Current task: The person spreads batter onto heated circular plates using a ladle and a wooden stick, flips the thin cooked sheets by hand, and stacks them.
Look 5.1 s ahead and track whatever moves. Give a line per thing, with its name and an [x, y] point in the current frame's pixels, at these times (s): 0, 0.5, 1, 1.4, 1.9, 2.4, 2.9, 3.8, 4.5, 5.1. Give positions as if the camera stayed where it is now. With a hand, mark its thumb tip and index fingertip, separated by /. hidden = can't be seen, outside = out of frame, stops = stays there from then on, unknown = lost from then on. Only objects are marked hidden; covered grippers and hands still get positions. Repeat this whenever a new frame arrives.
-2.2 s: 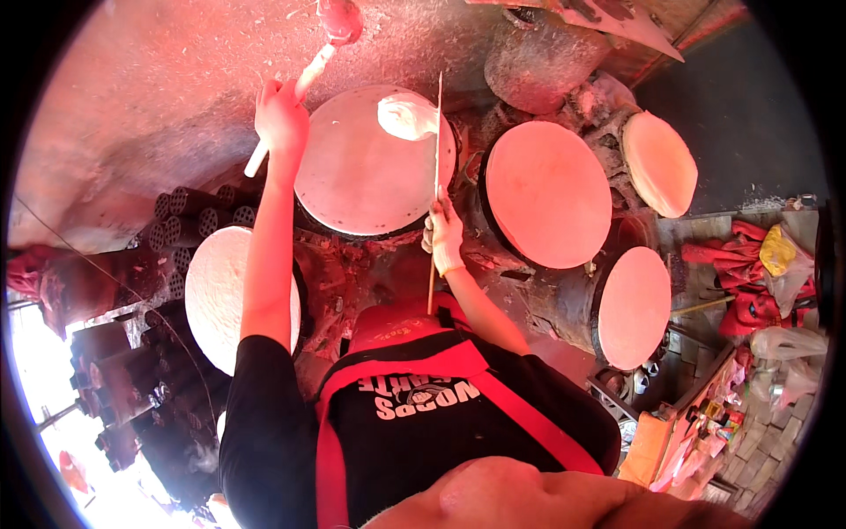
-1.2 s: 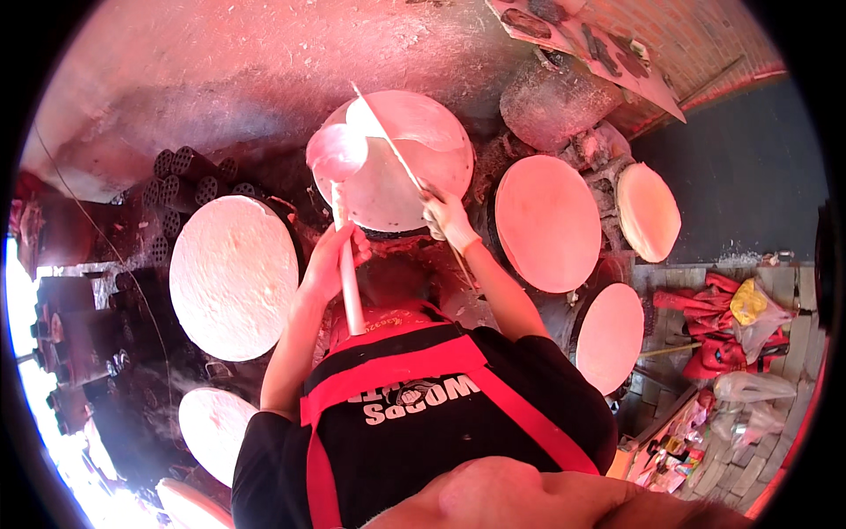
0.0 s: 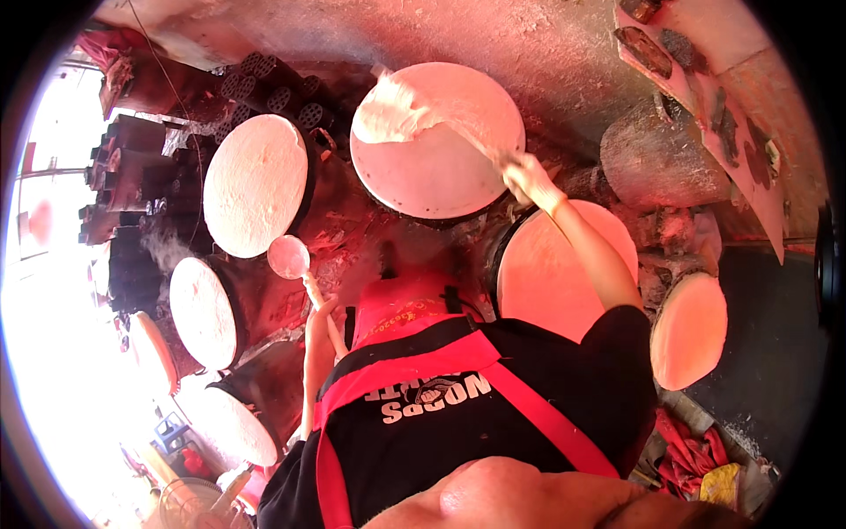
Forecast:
metal ladle with pale handle: [313, 291] [311, 267] [275, 282] [257, 302] [145, 389] [180, 466] [229, 490] [341, 265] [386, 194] [315, 251]
long flat wooden stick: [478, 145] [496, 188] [409, 220] [356, 179] [358, 213] [415, 241] [482, 216] [449, 215] [436, 232] [404, 237]
left hand: [332, 302]/[332, 299] [329, 283]/[331, 275] [285, 299]/[287, 294] [268, 320]/[270, 319] [159, 406]/[177, 406] [224, 502]/[224, 490] [278, 524]/[282, 513] [346, 279]/[351, 277] [396, 201]/[393, 201] [319, 257]/[317, 256]
right hand: [498, 164]/[491, 150] [499, 200]/[494, 190] [395, 251]/[398, 233] [349, 187]/[365, 175] [356, 221]/[361, 207] [421, 260]/[421, 241] [486, 229]/[485, 212] [449, 232]/[452, 216] [431, 258]/[438, 242] [408, 272]/[418, 251]

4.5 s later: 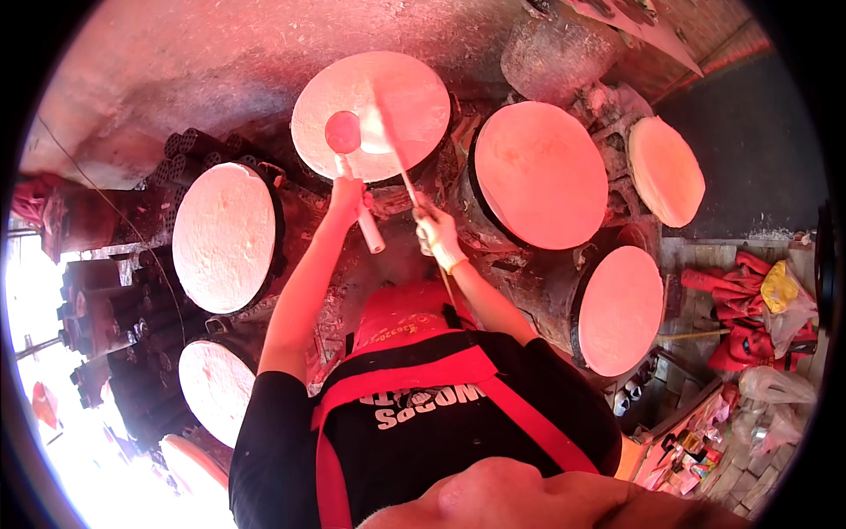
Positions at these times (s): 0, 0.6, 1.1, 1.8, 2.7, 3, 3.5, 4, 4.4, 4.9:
metal ladle with pale handle: [350, 179] [309, 248] [323, 300] [494, 274] [610, 209] [568, 174] [576, 123] [423, 199] [412, 219] [412, 260]
long flat wooden stick: [410, 188] [384, 203] [438, 187] hidden [681, 245] [625, 242] [572, 232] [550, 212] [565, 213] [585, 207]
thin round cooked sheet: [541, 175] [541, 175] [541, 175] [646, 150] [664, 172] stops
left hand: [361, 181]/[358, 182] [315, 252]/[313, 253] [329, 308]/[327, 310] [482, 278]/[500, 273] [609, 223]/[607, 223] [563, 185]/[560, 180] [553, 126]/[557, 125] [439, 211]/[436, 213] [430, 236]/[427, 240] [433, 275]/[431, 274]
right hand: [416, 211]/[415, 198] [403, 232]/[403, 211] [455, 246]/[465, 234] [699, 129]/[697, 131] [676, 235]/[672, 232] [624, 260]/[615, 251] [563, 244]/[573, 233] [545, 221]/[547, 211] [560, 237]/[561, 223] [581, 222]/[578, 208]

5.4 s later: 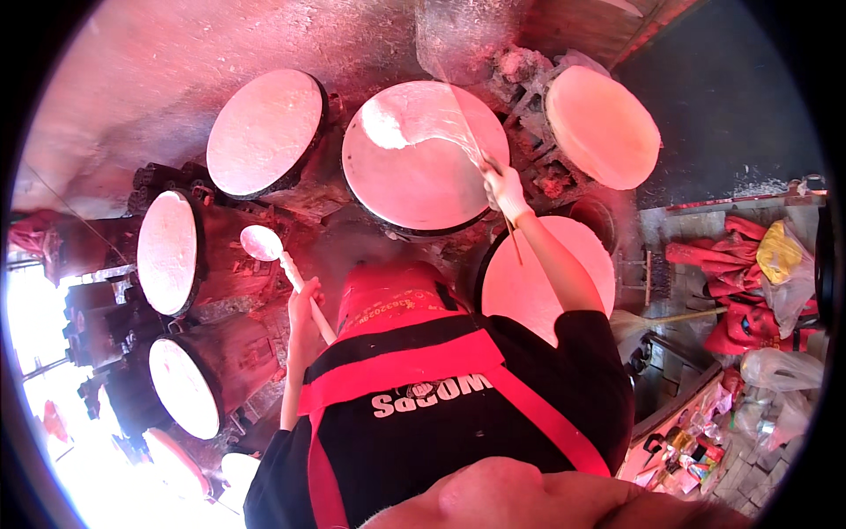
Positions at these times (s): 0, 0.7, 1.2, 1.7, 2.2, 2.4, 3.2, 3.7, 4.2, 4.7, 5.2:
metal ladle with pale handle: [293, 275] [298, 293] [275, 273] [233, 328] [261, 302] [277, 298] [325, 282] [326, 272] [336, 255] [377, 208] [292, 256]
long flat wooden stick: [478, 156] [452, 222] [438, 258] [344, 181] [364, 220] [429, 239] [448, 205] [476, 230] [444, 226] [392, 246] [377, 248]
left hand: [314, 279]/[314, 283] [319, 301]/[318, 291] [289, 293]/[292, 282] [247, 339]/[248, 329] [277, 319]/[281, 306] [293, 319]/[296, 305] [333, 298]/[340, 293] [335, 285]/[334, 286] [344, 262]/[342, 264] [379, 204]/[378, 206] [294, 257]/[293, 261]
right hand: [485, 172]/[480, 159] [493, 253]/[481, 235] [435, 307]/[437, 289] [333, 187]/[346, 177] [362, 228]/[363, 222] [428, 268]/[429, 256] [451, 217]/[460, 202] [459, 248]/[468, 238] [445, 253]/[448, 238] [390, 275]/[394, 259] [382, 291]/[393, 273]

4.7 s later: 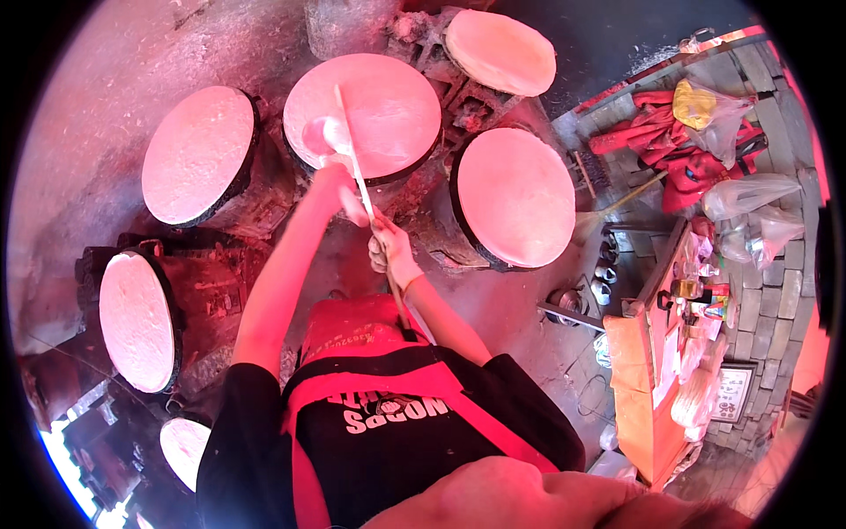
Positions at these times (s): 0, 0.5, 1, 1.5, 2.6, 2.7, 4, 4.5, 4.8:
metal ladle with pale handle: [338, 172] [277, 239] [276, 257] [271, 219] [417, 248] [434, 257] [372, 192] [466, 429] [484, 472]
long flat wooden stick: [366, 201] [352, 208] [452, 122] [443, 102] [539, 125] [555, 135] [465, 68] [424, 348] [465, 474]
thin round cooked sheet: [516, 197] [516, 197] [516, 197] [516, 197] [509, 199] [512, 196] [510, 53] [498, 54] [498, 54]
left hand: [340, 166]/[338, 171] [279, 240]/[280, 244] [277, 258]/[280, 258] [275, 224]/[280, 216] [410, 254]/[424, 246] [427, 261]/[443, 252] [375, 196]/[379, 192] [466, 428]/[471, 419] [480, 471]/[480, 468]
right hand: [375, 228]/[371, 213] [374, 247]/[377, 225] [437, 143]/[433, 141] [442, 111]/[441, 112] [557, 161]/[557, 160] [563, 159]/[561, 156] [507, 87]/[510, 71] [459, 333]/[440, 337] [474, 461]/[457, 455]

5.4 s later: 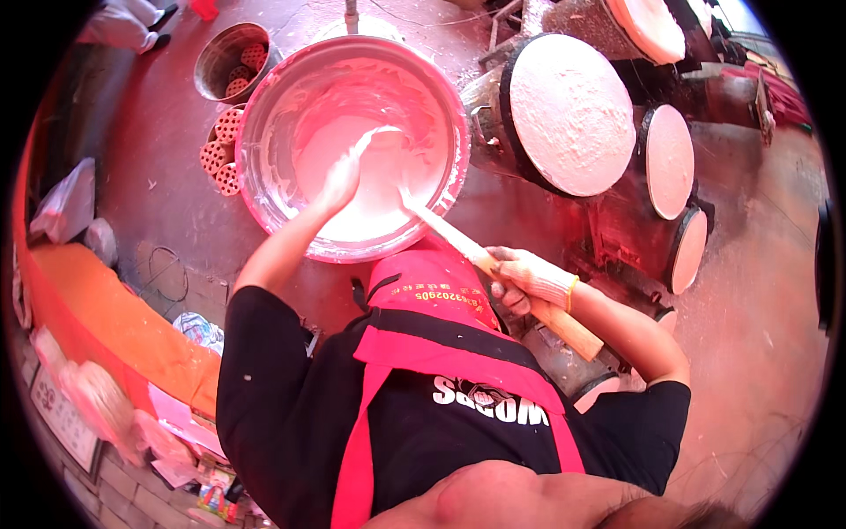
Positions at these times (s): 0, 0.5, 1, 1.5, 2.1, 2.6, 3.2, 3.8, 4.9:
metal ladle with pale handle: [360, 148] [387, 217] [299, 270] [274, 201] [427, 329] [541, 489] [484, 454] [540, 493] [515, 404]
long flat wooden stick: [486, 262] [456, 266] [455, 318] [444, 297] [481, 376] [476, 474] [446, 459] [456, 446] [460, 449]
left hand: [352, 160]/[350, 147] [396, 227]/[386, 226] [317, 277]/[313, 273] [290, 195]/[292, 195] [431, 329]/[423, 331] [544, 491]/[537, 488] [478, 456]/[482, 452] [539, 493]/[535, 493] [500, 409]/[499, 406]
right hand: [494, 269]/[482, 254] [481, 301]/[475, 265] [496, 345]/[487, 336] [479, 339]/[469, 330] [432, 412]/[455, 417] [438, 479]/[447, 474] [426, 455]/[433, 457] [455, 442]/[453, 443] [457, 444]/[460, 441]

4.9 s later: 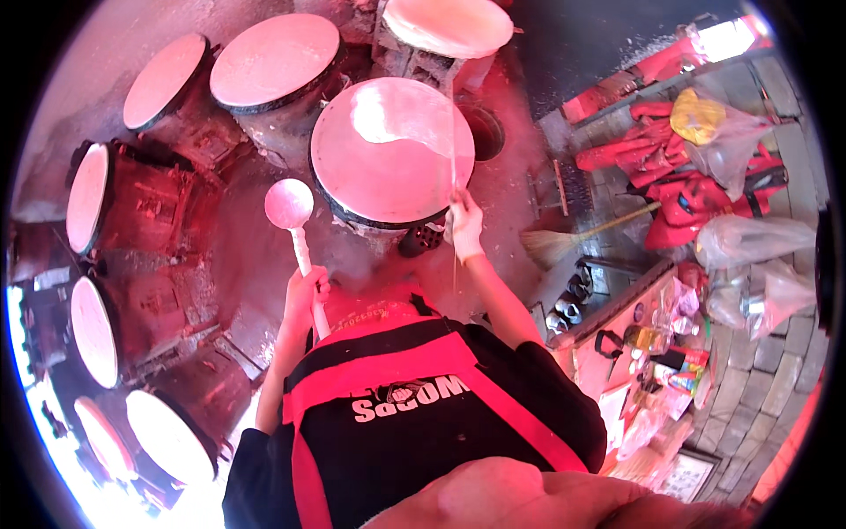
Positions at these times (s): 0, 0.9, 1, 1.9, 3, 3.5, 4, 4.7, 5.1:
metal ladle with pale handle: [301, 254] [328, 310] [328, 316] [258, 314] [248, 321] [305, 306] [346, 293] [335, 282] [337, 219]
long flat wooden stick: [453, 179] [452, 163] [446, 154] [388, 227] [393, 231] [429, 221] [439, 191] [425, 212] [434, 218]
left hand: [323, 266]/[322, 269] [334, 313]/[335, 314] [336, 319]/[337, 319] [264, 317]/[267, 319] [250, 329]/[261, 325] [312, 312]/[317, 307] [350, 300]/[358, 297] [340, 290]/[347, 286] [344, 226]/[344, 227]
right hand: [445, 198]/[444, 188] [459, 168]/[447, 160] [455, 160]/[444, 152] [380, 251]/[374, 238] [395, 246]/[394, 233] [434, 242]/[428, 231] [440, 200]/[434, 189] [423, 233]/[425, 217] [445, 256]/[444, 243]

